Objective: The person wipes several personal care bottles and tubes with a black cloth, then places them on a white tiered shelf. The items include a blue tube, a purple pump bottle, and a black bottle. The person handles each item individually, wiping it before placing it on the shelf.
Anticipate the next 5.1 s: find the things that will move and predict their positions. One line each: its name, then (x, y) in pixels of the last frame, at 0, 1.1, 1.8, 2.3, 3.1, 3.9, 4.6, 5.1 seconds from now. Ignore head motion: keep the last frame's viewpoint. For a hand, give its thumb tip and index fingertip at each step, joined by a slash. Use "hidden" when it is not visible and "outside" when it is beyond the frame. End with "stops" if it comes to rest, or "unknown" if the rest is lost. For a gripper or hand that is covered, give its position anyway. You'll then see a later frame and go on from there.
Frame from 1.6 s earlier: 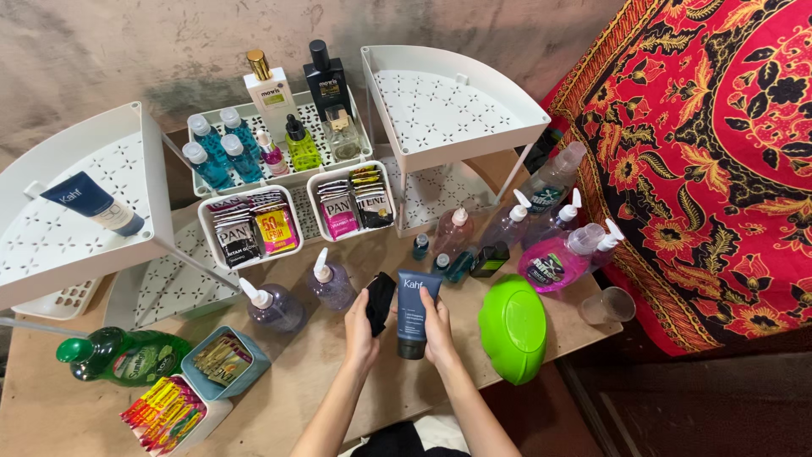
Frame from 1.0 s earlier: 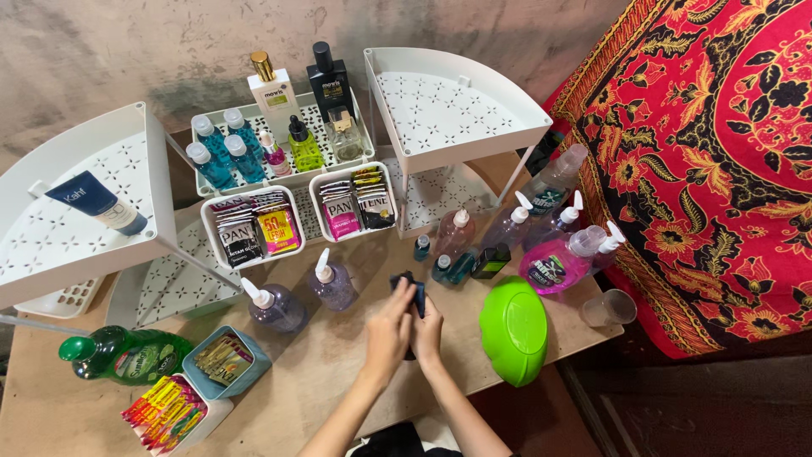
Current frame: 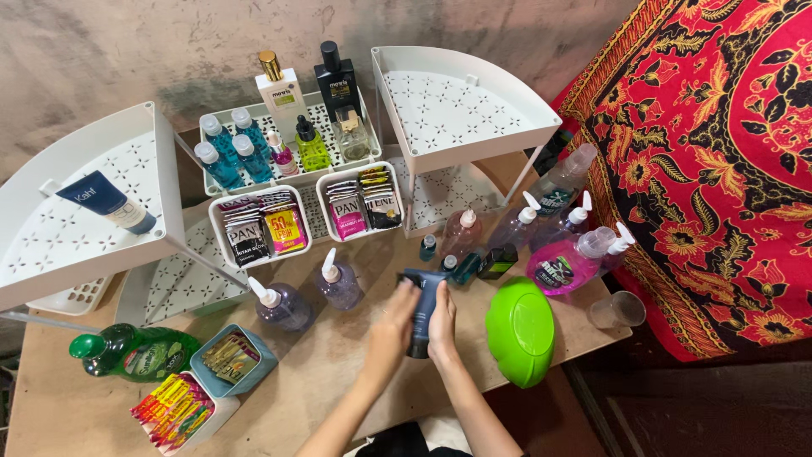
large dark blue Kahf tube: (422, 311) (436, 287) (426, 308) (426, 305) (413, 290) (396, 281) (398, 290) (402, 288)
black cloth: (406, 284) (425, 310) (414, 308) (416, 311) (414, 316) (395, 289) (412, 290) (386, 278)
left hand: (410, 324)/(420, 295) (412, 345)/(429, 321) (403, 336)/(418, 312) (404, 340)/(421, 316) (396, 333)/(412, 314) (383, 317)/(395, 291) (402, 323)/(413, 292) (392, 319)/(395, 283)
right hand: (445, 285)/(427, 281) (465, 274)/(441, 268) (430, 303)/(418, 299) (434, 294)/(414, 289) (427, 290)/(407, 296) (413, 305)/(408, 297) (430, 295)/(441, 295) (425, 298)/(435, 289)

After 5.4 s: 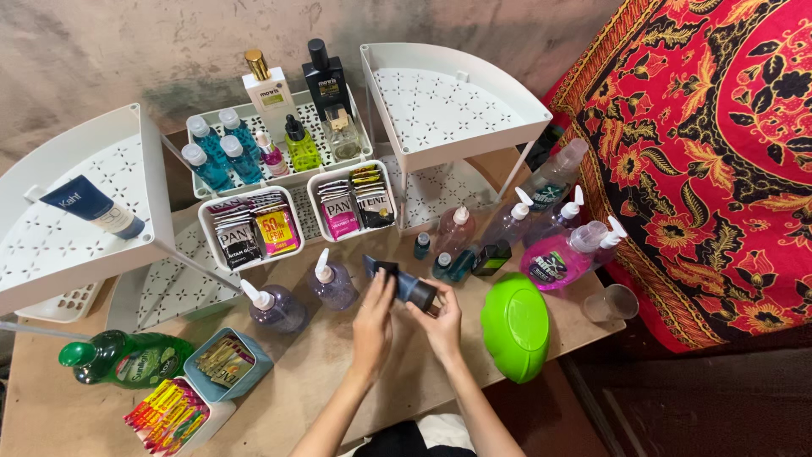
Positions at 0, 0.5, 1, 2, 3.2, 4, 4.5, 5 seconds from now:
large dark blue Kahf tube: (401, 284) (394, 281) (400, 287) (414, 285) (419, 296) (423, 291) (394, 290) (75, 280)
black cloth: (386, 274) (412, 287) (385, 272) (394, 265) (403, 293) (393, 287) (395, 343) (395, 343)
left hand: (389, 309)/(394, 283) (397, 310)/(411, 288) (390, 307)/(395, 278) (401, 302)/(403, 265) (398, 302)/(404, 279) (387, 297)/(386, 274) (396, 330)/(383, 294) (112, 289)/(95, 276)
right hand: (410, 306)/(425, 284) (411, 308)/(424, 285) (410, 311)/(426, 282) (421, 316)/(445, 300) (424, 317)/(439, 291) (435, 316)/(452, 293) (435, 308)/(423, 303) (229, 283)/(231, 258)

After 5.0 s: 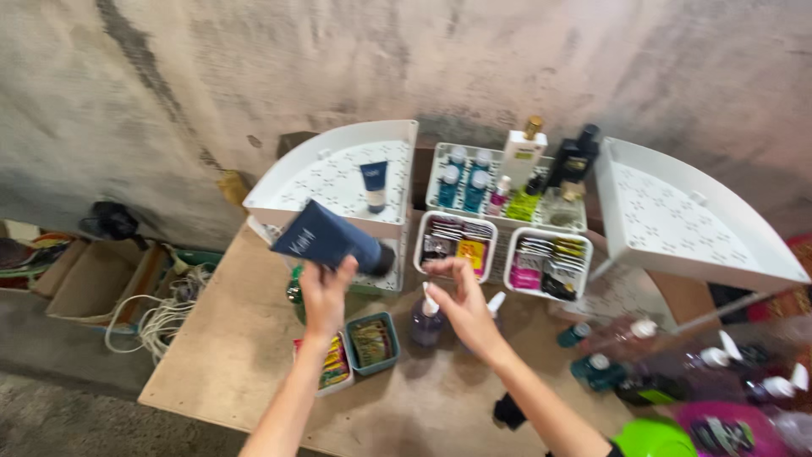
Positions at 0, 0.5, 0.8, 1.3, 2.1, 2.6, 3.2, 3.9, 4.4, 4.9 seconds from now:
large dark blue Kahf tube: (330, 241) (297, 185) (277, 185) (270, 181) (254, 171) stops
black cloth: (509, 410) hidden hidden hidden (508, 386) (495, 395) (442, 361) (454, 340) (467, 355) (468, 325)
small blue and white Kahf tube: (374, 185) (351, 190) (333, 187) (313, 182) (306, 177) stops
clear purple pump bottle: (488, 317) (488, 317) (488, 317) (488, 317) (488, 317) (464, 321) (496, 339) (488, 362) (487, 362) (478, 359)
left hand: (352, 259)/(341, 243) (303, 199)/(289, 182) (280, 199)/(268, 181) (275, 198)/(258, 182) (493, 414)/(507, 376) (503, 408)/(508, 387) (431, 356)/(444, 354) (456, 332)/(454, 322) (480, 353)/(473, 333) (482, 329)/(475, 316)
right hand: (431, 291)/(437, 272) (358, 216)/(367, 183) (340, 206)/(348, 186) (314, 198)/(325, 188) (495, 276)/(485, 271) (469, 325)/(481, 297) (518, 341)/(522, 333) (521, 357)/(520, 358) (517, 364)/(514, 354) (519, 364)/(517, 355)

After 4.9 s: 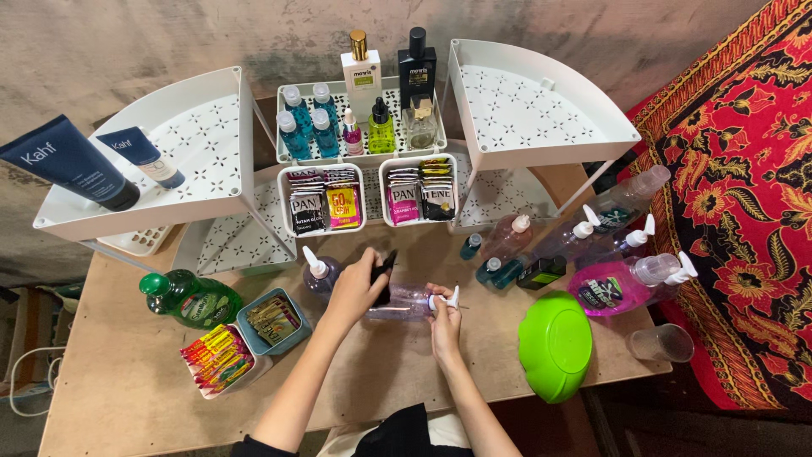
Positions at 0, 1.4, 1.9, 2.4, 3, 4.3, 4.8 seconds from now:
black cloth: (382, 274) (397, 286) (401, 286) (401, 294) (410, 305) (407, 282) (405, 283)
clear purple pump bottle: (402, 303) (398, 310) (408, 310) (406, 314) (395, 309) (425, 299) (423, 299)
left hand: (386, 277)/(376, 266) (403, 278)/(398, 270) (394, 303)/(385, 272) (399, 306)/(393, 294) (410, 306)/(405, 281) (404, 280)/(404, 278) (400, 280)/(406, 274)

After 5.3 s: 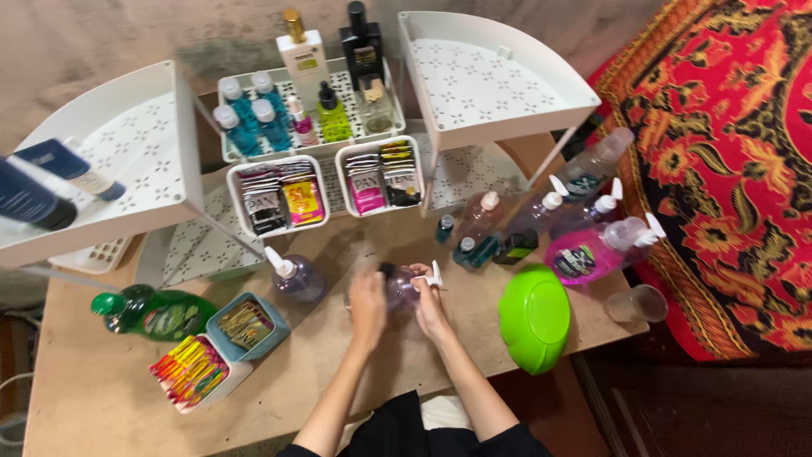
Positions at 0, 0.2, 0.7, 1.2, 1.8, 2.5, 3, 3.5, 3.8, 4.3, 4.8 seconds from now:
black cloth: (386, 274) (404, 281) (379, 287) (378, 283) (363, 262) (355, 293) (345, 293) (381, 273) (342, 274) (333, 286) (356, 284)
clear purple pump bottle: (398, 289) (376, 295) (364, 301) (359, 302) (374, 280) (368, 289) (366, 296) (373, 300) (367, 296) (363, 297) (361, 301)
left hand: (380, 277)/(380, 268) (397, 288)/(398, 274) (374, 295)/(373, 277) (372, 295)/(373, 278) (355, 262)/(364, 265) (351, 295)/(349, 279) (325, 284)/(342, 278) (374, 266)/(373, 271) (325, 261)/(345, 260) (347, 300)/(326, 266) (346, 296)/(360, 276)
right hand: (416, 280)/(415, 269) (411, 283)/(411, 270) (397, 288)/(397, 276) (389, 284)/(389, 272) (370, 272)/(380, 277) (359, 283)/(372, 257) (390, 262)/(374, 257) (382, 267)/(369, 269) (382, 269)/(368, 273) (362, 294)/(364, 277) (357, 302)/(362, 274)

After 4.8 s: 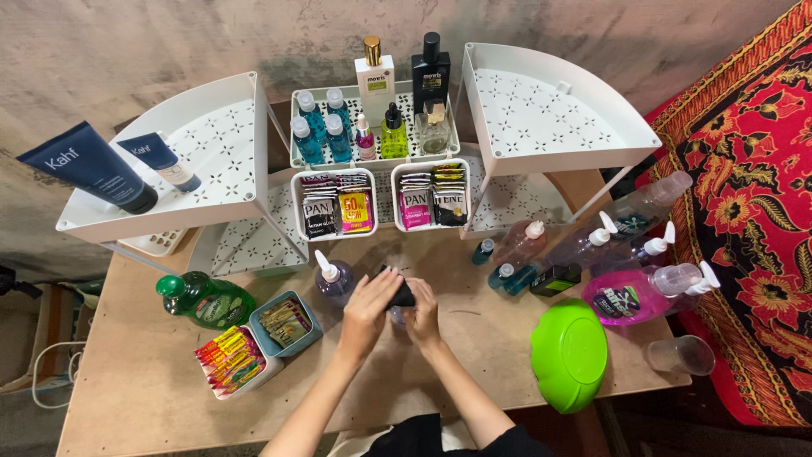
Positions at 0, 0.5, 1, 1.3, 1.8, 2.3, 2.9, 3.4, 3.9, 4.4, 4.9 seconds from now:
black cloth: (400, 293) (386, 298) (380, 297) (390, 296) (383, 278) (385, 294) (396, 323) (399, 308) (403, 292) (405, 273) (413, 283)
clear purple pump bottle: (400, 311) (402, 313) (399, 317) (400, 317) (398, 312) (398, 311) (403, 316) (404, 311) (413, 297) (420, 295) (428, 300)
left hand: (388, 304)/(404, 286) (389, 312)/(386, 291) (383, 289)/(377, 283) (386, 295)/(382, 284) (382, 281)/(378, 272) (389, 313)/(388, 294) (396, 332)/(391, 304) (396, 318)/(392, 292) (406, 310)/(400, 284) (405, 289)/(406, 269) (405, 293)/(410, 275)
right hand: (396, 311)/(403, 285) (414, 295)/(397, 293) (399, 295)/(397, 298) (412, 298)/(395, 283) (408, 305)/(395, 291) (405, 295)/(406, 272) (410, 285)/(406, 273) (421, 283)/(413, 275) (431, 274)/(415, 276) (443, 273)/(420, 272) (449, 278)/(428, 278)

